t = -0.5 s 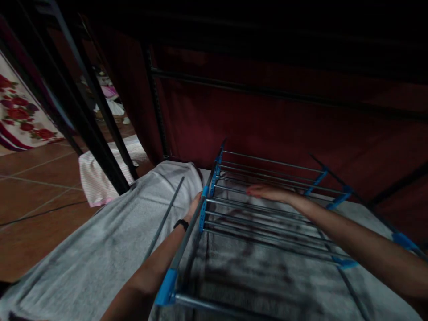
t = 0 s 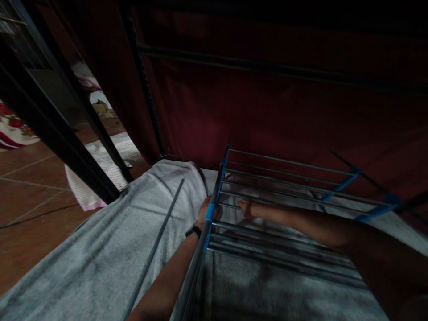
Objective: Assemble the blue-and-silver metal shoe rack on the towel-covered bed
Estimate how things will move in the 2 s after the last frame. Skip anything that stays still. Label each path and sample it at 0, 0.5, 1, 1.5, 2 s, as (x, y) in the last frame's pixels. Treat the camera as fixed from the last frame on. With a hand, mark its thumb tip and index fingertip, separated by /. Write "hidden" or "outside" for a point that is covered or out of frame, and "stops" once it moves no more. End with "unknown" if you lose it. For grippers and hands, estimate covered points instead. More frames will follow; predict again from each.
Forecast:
right hand: (244, 213)/(237, 211) (232, 209)/(233, 210) (231, 207)/(235, 210) stops

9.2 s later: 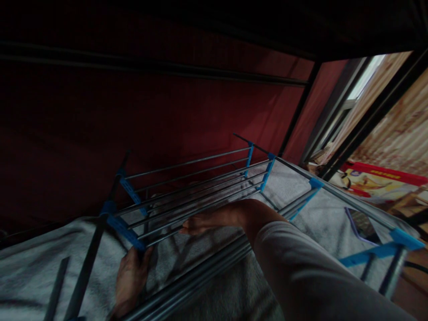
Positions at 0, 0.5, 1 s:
blue-and-silver metal shoe rack: (214, 205) (213, 214) (219, 215)

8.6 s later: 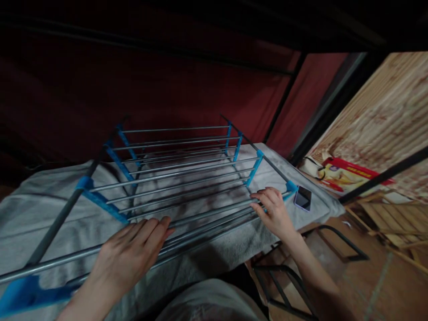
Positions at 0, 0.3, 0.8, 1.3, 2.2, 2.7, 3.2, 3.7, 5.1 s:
silver metal rod: (175, 224) (188, 225) (203, 225) (211, 235) (205, 247) (208, 244) (208, 242) (208, 242) (213, 241)
left hand: (170, 231)/(172, 223) (177, 235)/(182, 228) (191, 236)/(193, 230) (200, 245)/(201, 236) (190, 259)/(195, 254) (202, 250)/(205, 242) (201, 246)/(204, 238) (202, 245)/(204, 238) (205, 252)/(211, 239)
right hand: (252, 205)/(249, 198) (261, 204)/(257, 197) (280, 201)/(290, 184) (286, 205)/(299, 191) (272, 215)/(275, 206) (271, 215)/(273, 207) (271, 215)/(273, 207) (271, 215)/(274, 207) (222, 246)/(218, 239)

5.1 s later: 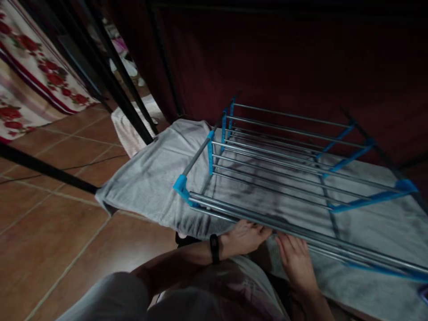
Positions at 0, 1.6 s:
right hand: (278, 245)/(275, 235) (249, 233)/(240, 220)

